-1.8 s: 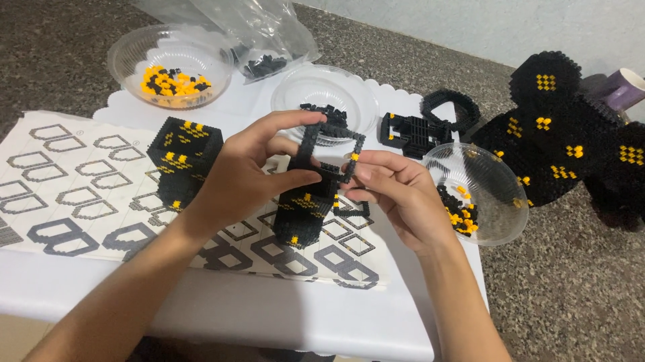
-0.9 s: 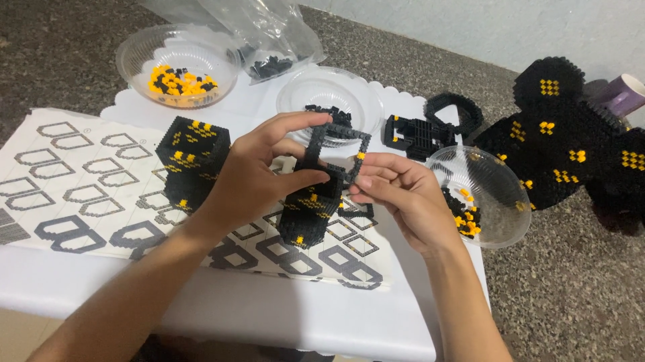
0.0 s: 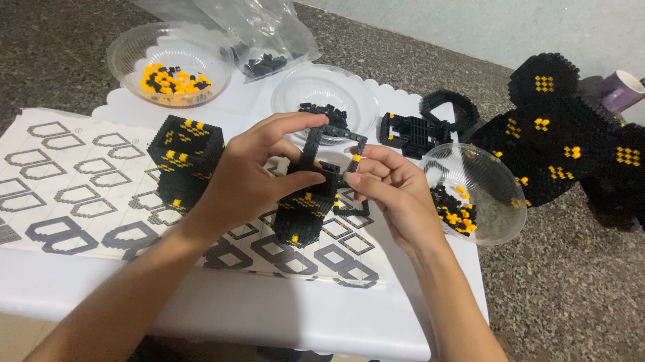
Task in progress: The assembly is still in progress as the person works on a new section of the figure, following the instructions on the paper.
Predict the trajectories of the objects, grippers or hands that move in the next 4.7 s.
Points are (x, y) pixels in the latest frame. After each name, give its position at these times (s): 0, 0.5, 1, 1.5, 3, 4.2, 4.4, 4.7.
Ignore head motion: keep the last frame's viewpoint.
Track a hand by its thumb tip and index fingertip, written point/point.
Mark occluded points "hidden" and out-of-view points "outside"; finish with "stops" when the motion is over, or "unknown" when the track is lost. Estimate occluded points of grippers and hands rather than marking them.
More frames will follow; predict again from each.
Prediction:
black and yellow brick leg section: (303, 209) (303, 209) (303, 209) (303, 209) (316, 205) (318, 226) (316, 224) (319, 210)
square black brick frame with one yellow mark: (333, 155) (313, 167) (313, 177) (312, 178) (324, 173) hidden hidden hidden
small white mallet: hidden hidden hidden hidden (290, 110) (370, 172) (361, 172) (335, 182)
left hand: (321, 177)/(322, 122) (299, 188)/(305, 135) (304, 200)/(307, 155) (305, 199)/(316, 158) (285, 130)/(296, 133) (351, 175)/(348, 180) (348, 177)/(362, 166) (331, 188)/(325, 195)
right hand: (350, 181)/(354, 154) (352, 177)/(346, 147) (344, 179)/(336, 162) (330, 208)/(329, 158) (336, 211)/(336, 154) (337, 211)/(338, 179) (336, 213)/(334, 156) (337, 210)/(334, 155)

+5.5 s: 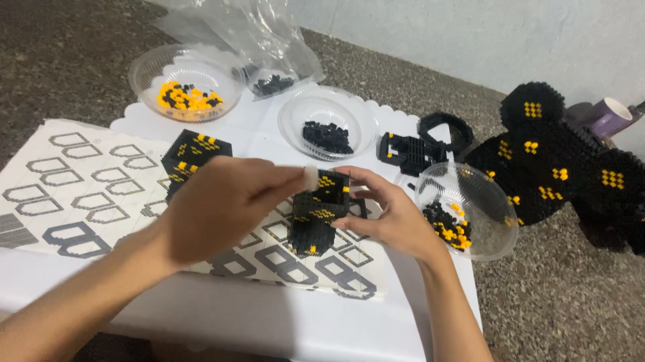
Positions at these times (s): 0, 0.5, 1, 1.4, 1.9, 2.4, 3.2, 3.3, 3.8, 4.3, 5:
small white mallet: (309, 179) (299, 166) (305, 170) (305, 145) (310, 157) (318, 151) (330, 157) (336, 143) (349, 140) (352, 163) (352, 157)
left hand: (305, 187)/(304, 193) (293, 177)/(298, 181) (293, 171)/(308, 182) (298, 156)/(305, 151) (307, 141)/(303, 151) (312, 145)/(290, 169) (332, 147)/(307, 171) (329, 145)/(301, 167) (340, 139)/(309, 163) (351, 165)/(339, 163) (354, 163)/(321, 163)
right hand: (337, 225)/(336, 171) (338, 225)/(337, 172) (339, 225)/(336, 170) (338, 227)/(335, 171) (342, 231)/(339, 172) (339, 231)/(338, 173) (339, 228)/(336, 172) (339, 233)/(338, 176) (338, 233)/(338, 177) (342, 232)/(342, 180) (330, 239)/(341, 189)

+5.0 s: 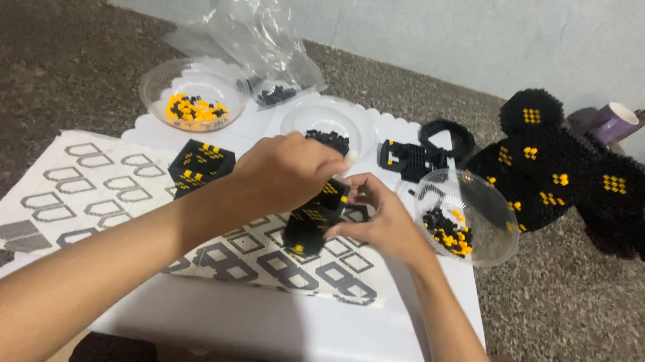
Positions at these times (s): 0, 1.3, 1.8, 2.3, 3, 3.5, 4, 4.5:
black and yellow brick leg section: (313, 218) (322, 211) (329, 211) (338, 206) (354, 190) (359, 182) (355, 180) (376, 169)
small white mallet: (349, 160) (321, 152) (311, 159) (306, 173) (312, 179) (328, 190) (330, 191) (316, 170)
left hand: (349, 165)/(320, 166) (328, 174)/(336, 173) (320, 176)/(327, 173) (302, 178)/(303, 176) (313, 184)/(327, 184) (323, 196)/(329, 191) (332, 198)/(339, 193) (317, 175)/(314, 173)
right hand: (329, 239)/(340, 192) (327, 243)/(330, 172) (332, 236)/(335, 184) (343, 236)/(346, 160) (347, 220)/(356, 159) (353, 208)/(374, 150) (349, 209)/(366, 151) (367, 197)/(390, 141)

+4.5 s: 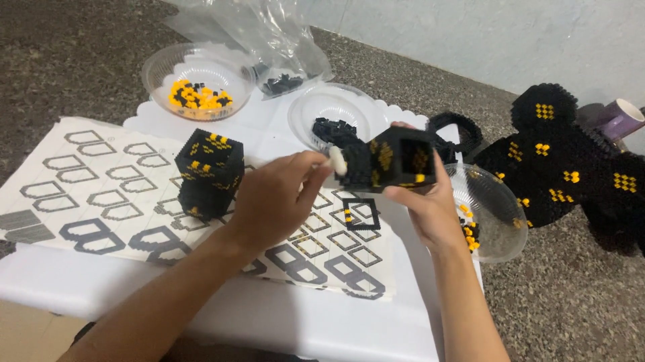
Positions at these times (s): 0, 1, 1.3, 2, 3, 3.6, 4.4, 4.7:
black and yellow brick leg section: (388, 161) (405, 155) (401, 161) (405, 157) (344, 197) stops
square black brick frame with two yellow marks: (361, 213) (361, 213) (341, 208) (317, 133) (333, 160) (362, 173) stops
small white mallet: (336, 162) (294, 191) (294, 191) (294, 191) (294, 191) hidden hidden hidden
left hand: (329, 166)/(325, 164) (358, 246)/(362, 219) (340, 225)/(332, 206) (309, 154)/(304, 121) (320, 157)/(315, 153) (349, 184)/(338, 181) (355, 204)/(351, 133) (354, 196)/(357, 153)
right hand: (377, 189)/(402, 133) (409, 176)/(420, 142) (409, 175)/(416, 140) (426, 160)/(418, 134) (351, 223)/(356, 165) (370, 186)/(364, 182) (386, 177)/(385, 158) (382, 180)/(383, 158)

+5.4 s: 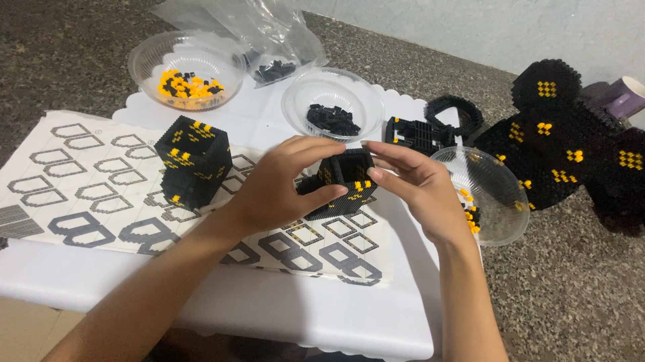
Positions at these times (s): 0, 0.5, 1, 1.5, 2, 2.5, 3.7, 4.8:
left hand: (344, 186)/(349, 150) (344, 191)/(347, 161) (343, 190)/(346, 155) (340, 191)/(347, 159) (338, 188)/(343, 161) (339, 195)/(347, 184) (335, 188)/(346, 179) (249, 206)/(255, 187)
right hand: (365, 175)/(368, 145) (365, 179)/(366, 147) (365, 184)/(365, 148) (363, 196)/(365, 148) (364, 192)/(366, 145) (364, 192)/(366, 147) (359, 196)/(358, 147) (357, 192)/(355, 145)

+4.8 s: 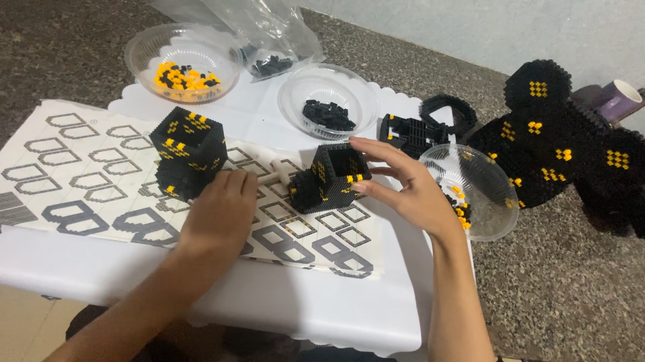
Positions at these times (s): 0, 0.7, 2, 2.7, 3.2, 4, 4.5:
small white mallet: (277, 174) (338, 134) (329, 157) (332, 179) (331, 176) (345, 154) (351, 172)
left hand: (245, 201)/(251, 182) (294, 183)/(309, 158) (285, 193)/(296, 170) (278, 227)/(292, 226) (285, 206)/(293, 200) (309, 196)/(317, 174) (315, 207)/(317, 199)
right hand: (352, 188)/(351, 142) (359, 187)/(358, 143) (324, 213)/(347, 129) (329, 212)/(347, 127) (333, 208)/(338, 136) (334, 213)/(344, 147) (336, 200)/(339, 150)

